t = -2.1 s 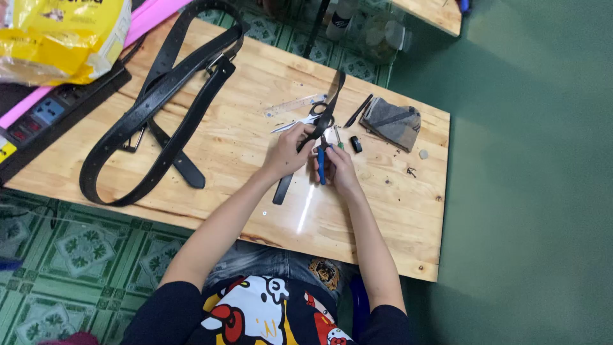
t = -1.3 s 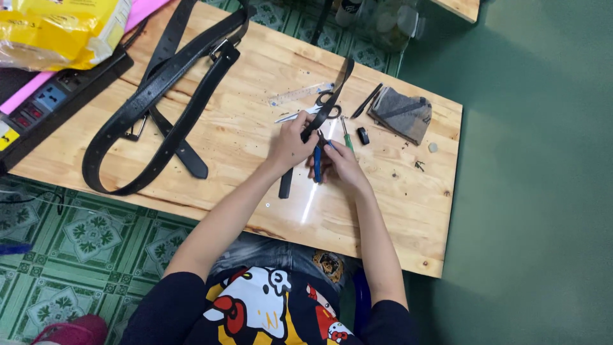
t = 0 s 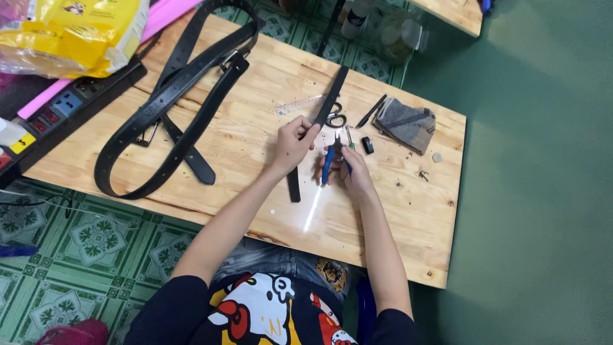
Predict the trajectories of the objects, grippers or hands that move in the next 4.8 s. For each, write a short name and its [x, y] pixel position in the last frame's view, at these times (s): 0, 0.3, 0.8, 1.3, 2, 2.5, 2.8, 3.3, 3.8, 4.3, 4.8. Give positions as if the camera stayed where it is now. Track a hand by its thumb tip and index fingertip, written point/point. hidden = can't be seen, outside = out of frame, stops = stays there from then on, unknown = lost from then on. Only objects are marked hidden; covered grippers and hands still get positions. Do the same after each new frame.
narrow black leather strap: [313, 129] [332, 155] [329, 170] [316, 173] [310, 170] [297, 165] [296, 163] [293, 165] [289, 167] [287, 168] [283, 167]
blue-handled cutting pliers: [334, 156] [364, 156] [364, 156] [367, 156] [368, 155] [363, 161] [337, 155] [334, 165] stops
left hand: [317, 126]/[315, 134] [338, 162]/[331, 162] [339, 156]/[325, 160] [331, 147]/[328, 121] [321, 132]/[321, 117] [321, 131]/[323, 127] [321, 134]/[324, 137] [324, 135]/[325, 142] [323, 138]/[325, 143] [323, 141]/[326, 144] [320, 140]/[321, 146]
right hand: [344, 147]/[325, 148] [358, 150]/[357, 139] [337, 156]/[352, 155] [359, 153]/[363, 134] [357, 144]/[369, 128] [355, 162]/[365, 141] [343, 155]/[335, 145] [345, 157]/[333, 154] [339, 156]/[328, 154] [338, 157]/[328, 155] [335, 155]/[324, 151]

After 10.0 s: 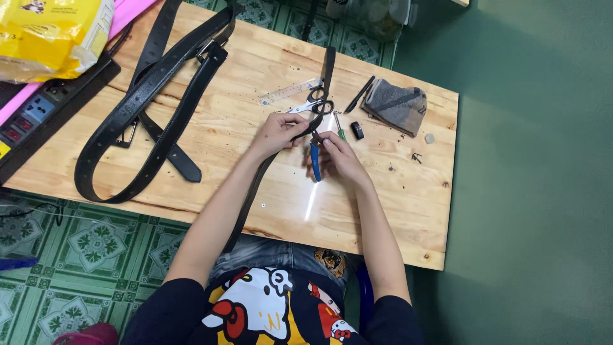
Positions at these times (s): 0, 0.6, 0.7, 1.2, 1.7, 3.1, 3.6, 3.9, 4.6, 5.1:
right hand: [322, 140]/[310, 139] [322, 139]/[310, 137] [323, 140]/[310, 136] [320, 142]/[307, 139] [321, 141]/[310, 138] [318, 142]/[306, 140] [314, 145]/[303, 145] [313, 145]/[302, 144] [314, 145]/[306, 147] [309, 149]/[303, 146]

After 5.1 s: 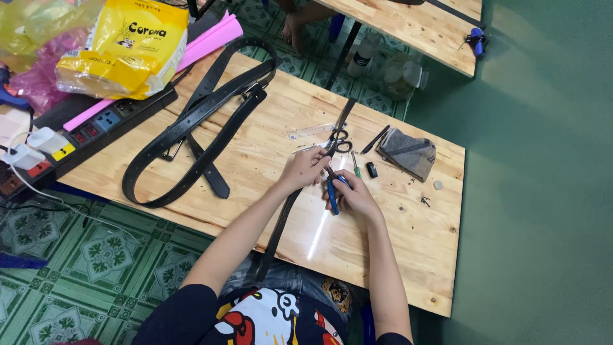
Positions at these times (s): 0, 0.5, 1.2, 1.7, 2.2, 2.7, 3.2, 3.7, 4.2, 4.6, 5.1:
blue-handled cutting pliers: [333, 187] [334, 186] [334, 187] [334, 186] [334, 185] [335, 184] [342, 182] [342, 181] [341, 181] [341, 181] [345, 175]
right hand: [329, 179]/[324, 177] [331, 180]/[326, 178] [328, 181]/[324, 177] [327, 181]/[323, 178] [330, 180]/[325, 176] [329, 180]/[325, 175] [339, 185]/[336, 174] [339, 183]/[335, 172] [339, 186]/[334, 175] [338, 186]/[336, 170] [340, 179]/[345, 161]

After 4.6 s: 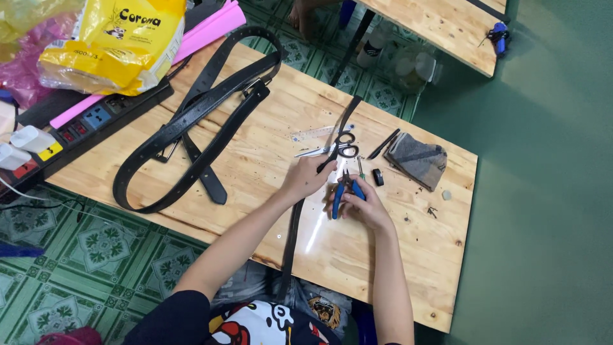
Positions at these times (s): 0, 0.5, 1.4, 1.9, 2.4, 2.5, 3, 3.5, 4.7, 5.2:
blue-handled cutting pliers: [345, 191] [349, 185] [347, 185] [350, 183] [349, 183] [349, 183] [349, 184] [352, 183] stops
right hand: [342, 196]/[340, 178] [344, 189]/[350, 169] [341, 187]/[353, 163] [344, 179]/[345, 168] [345, 179]/[344, 168] [345, 180]/[345, 169] [344, 179]/[343, 169] [348, 180]/[347, 167] stops

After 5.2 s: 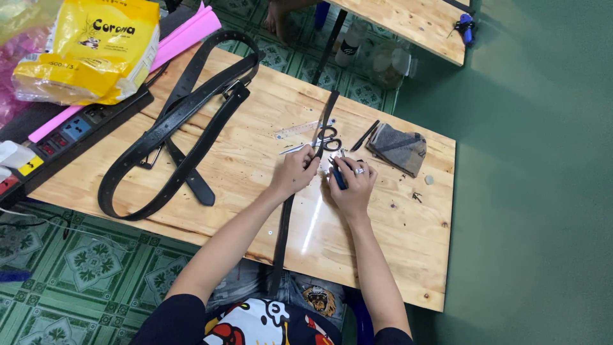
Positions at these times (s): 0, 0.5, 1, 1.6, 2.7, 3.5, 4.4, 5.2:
left hand: [315, 160]/[313, 163] [316, 158]/[314, 162] [316, 161]/[322, 154] [316, 162]/[321, 154] [315, 167]/[322, 159] [317, 163]/[325, 158] [320, 161]/[316, 163] [318, 165]/[314, 166]

